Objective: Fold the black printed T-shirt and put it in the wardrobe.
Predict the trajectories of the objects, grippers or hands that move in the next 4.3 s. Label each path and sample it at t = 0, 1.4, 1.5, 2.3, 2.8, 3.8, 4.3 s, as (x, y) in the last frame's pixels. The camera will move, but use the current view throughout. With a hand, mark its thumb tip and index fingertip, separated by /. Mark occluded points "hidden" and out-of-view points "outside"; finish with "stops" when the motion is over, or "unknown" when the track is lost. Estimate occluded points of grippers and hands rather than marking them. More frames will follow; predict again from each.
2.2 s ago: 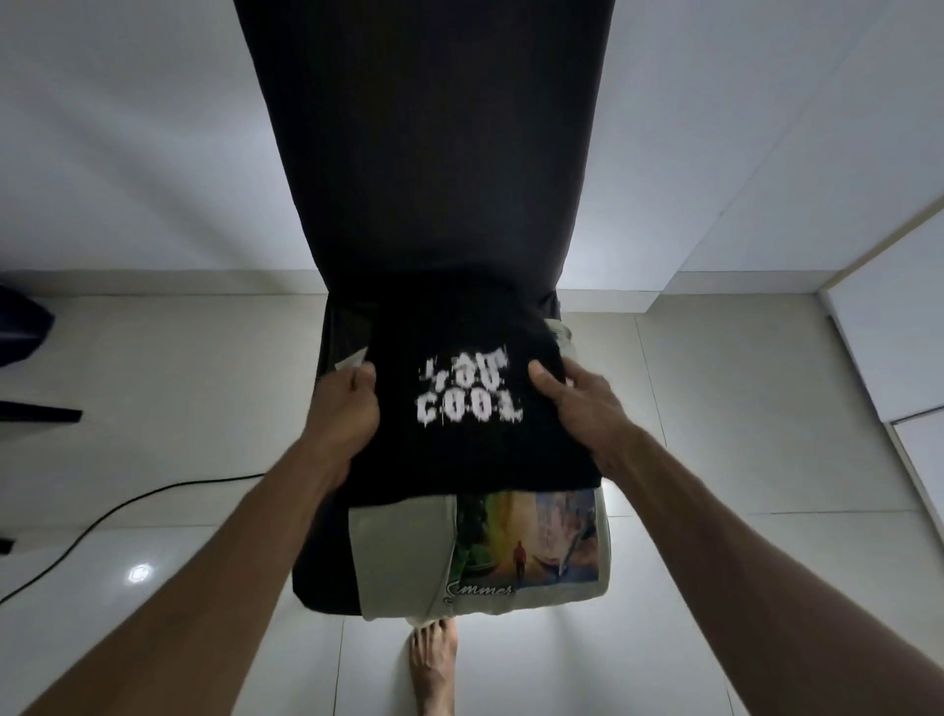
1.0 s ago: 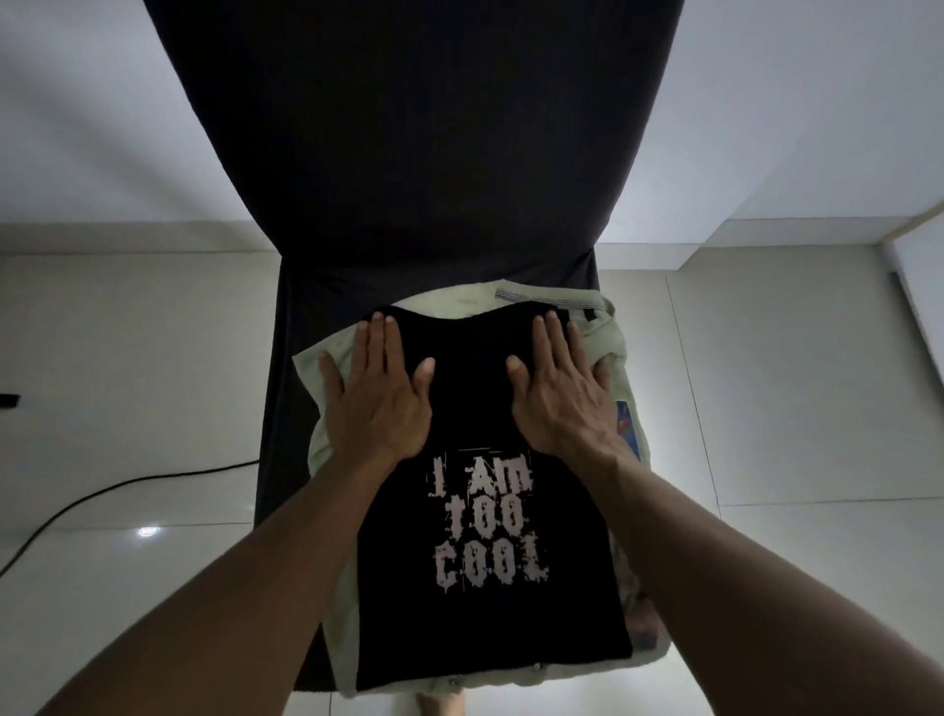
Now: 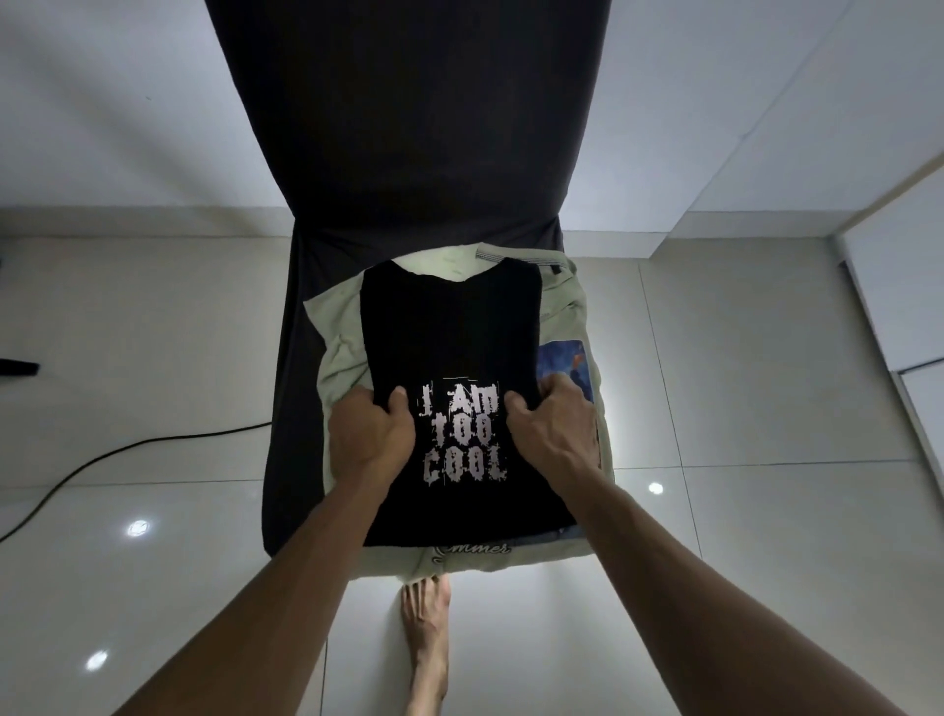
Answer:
black printed T-shirt: (457, 406) hidden hidden hidden outside outside outside

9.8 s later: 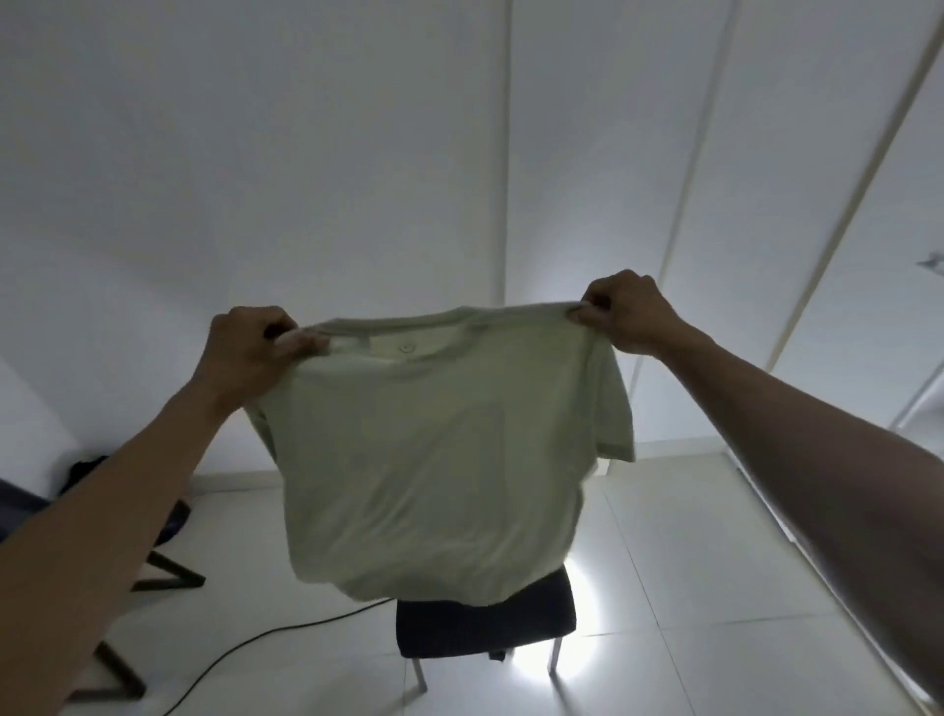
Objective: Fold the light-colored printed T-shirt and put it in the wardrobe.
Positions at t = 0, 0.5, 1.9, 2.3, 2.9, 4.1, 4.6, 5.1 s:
light green printed T-shirt: (440, 455) (426, 419) (484, 626) (475, 657) (473, 561) (474, 558) stops
left hand: (326, 337)/(302, 348) (257, 310)/(252, 327) (233, 485)/(237, 488) (332, 564)/(340, 560) (387, 522)/(389, 521) (437, 506)/(429, 511) (430, 539)/(446, 534) (417, 561)/(432, 555)
right hand: (573, 315)/(588, 325) (583, 270)/(591, 297) (649, 430)/(651, 440) (593, 518)/(592, 521) (554, 506)/(555, 503) (501, 503)/(512, 496) (483, 542)/(505, 534) (439, 605)/(467, 598)

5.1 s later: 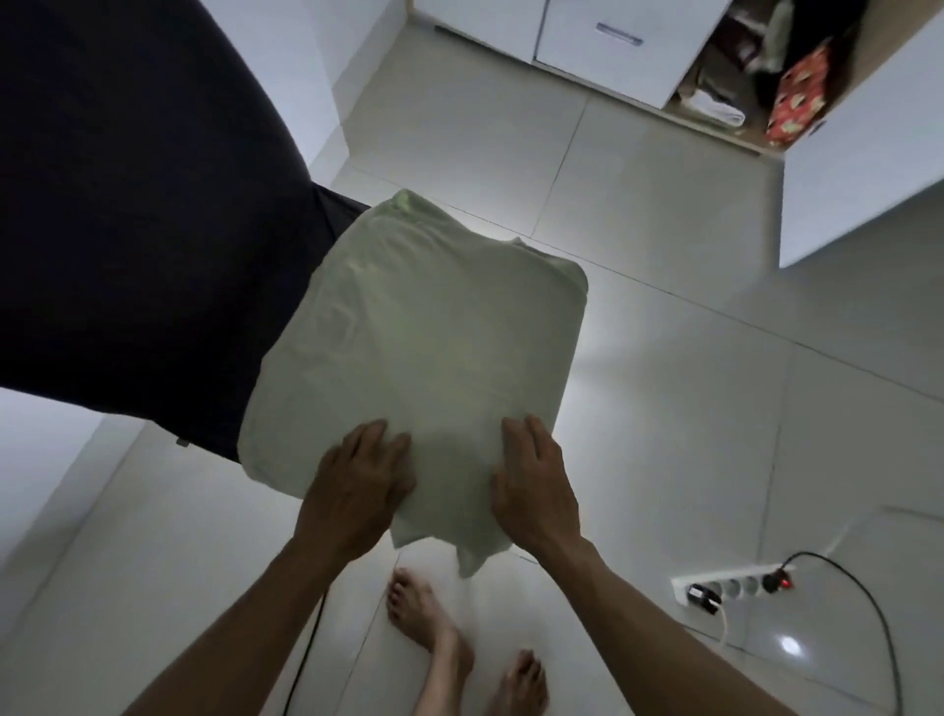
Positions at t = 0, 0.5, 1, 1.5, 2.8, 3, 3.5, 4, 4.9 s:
light green printed T-shirt: (423, 372) (429, 374) (427, 388) (441, 391) (456, 355) (451, 353) (445, 349) (435, 346) (446, 358)
left hand: (406, 480)/(397, 445) (403, 546)/(416, 515) (462, 568)/(472, 548) (387, 531)/(390, 521) (410, 270)/(409, 242) (396, 292)/(361, 300) (303, 365)/(280, 382) (275, 365)/(255, 384) (413, 267)/(402, 247)
right hand: (502, 472)/(510, 420) (457, 577)/(499, 556) (505, 600)/(506, 588) (537, 605)/(532, 588) (571, 403)/(568, 373) (481, 357)/(491, 327) (418, 279)/(427, 283) (410, 269)/(430, 268) (451, 318)/(457, 291)

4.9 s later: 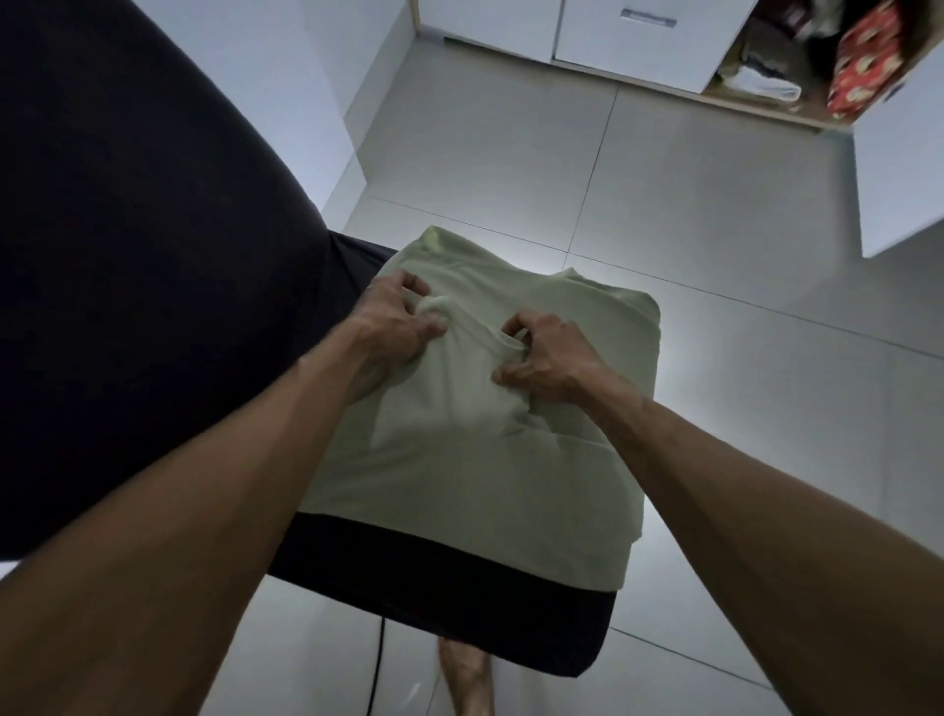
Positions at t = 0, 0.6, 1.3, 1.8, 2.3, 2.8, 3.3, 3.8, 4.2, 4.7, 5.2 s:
light green printed T-shirt: (494, 421) (494, 412) (484, 408) (487, 405) (513, 408) (521, 415) (510, 415) (514, 409) (510, 405) (530, 438) (494, 444)
left hand: (446, 319)/(431, 296) (304, 487)/(326, 460) (392, 362)/(376, 378) (589, 472)/(563, 435) (611, 475)/(587, 425) (630, 461)/(587, 422) (624, 376)/(608, 331) (624, 249)/(607, 267) (626, 273)/(596, 260) (512, 299)/(518, 295) (417, 433)/(429, 421)
right hand: (498, 374)/(500, 339) (508, 553)/(479, 505) (511, 443)/(524, 437) (642, 495)/(645, 453) (663, 487)/(671, 497) (669, 445)/(666, 428) (664, 380)/(655, 357) (655, 281)/(652, 292) (661, 293)/(669, 306) (731, 389)/(724, 380) (689, 492)/(679, 461)

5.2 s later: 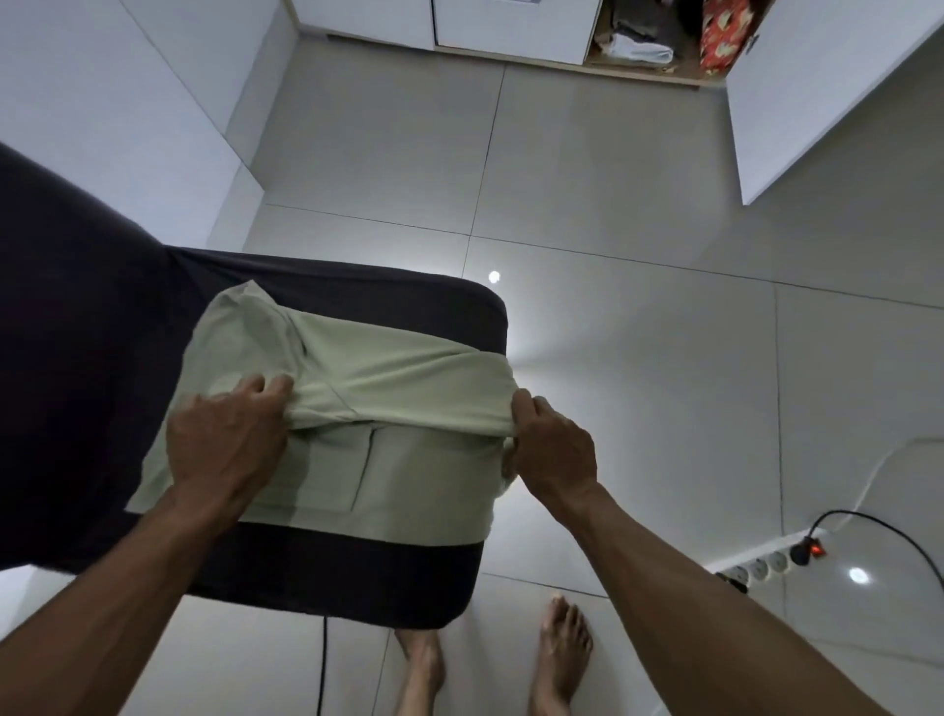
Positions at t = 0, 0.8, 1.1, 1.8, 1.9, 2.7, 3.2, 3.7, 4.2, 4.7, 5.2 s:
light green printed T-shirt: (339, 428) (318, 425) (317, 424) (335, 437) (333, 432) (338, 434) (335, 430) (335, 428) (311, 431) (300, 429) (294, 426)
left hand: (252, 428)/(263, 415) (266, 383)/(241, 404) (225, 324)/(228, 341) (202, 309)/(202, 321) (210, 305)/(201, 321) (390, 354)/(357, 373) (399, 354)/(361, 373) (259, 409)/(252, 413) (279, 476)/(260, 439) (245, 486)/(229, 438) (172, 435)/(165, 443)
right hand: (535, 444)/(525, 417) (307, 449)/(305, 432) (299, 438)/(304, 427) (376, 344)/(375, 331) (382, 341)/(382, 322) (509, 501)/(504, 469) (526, 380)/(505, 362) (369, 477)/(335, 423) (297, 433)/(311, 424) (267, 457)/(283, 440) (262, 444)/(288, 438)

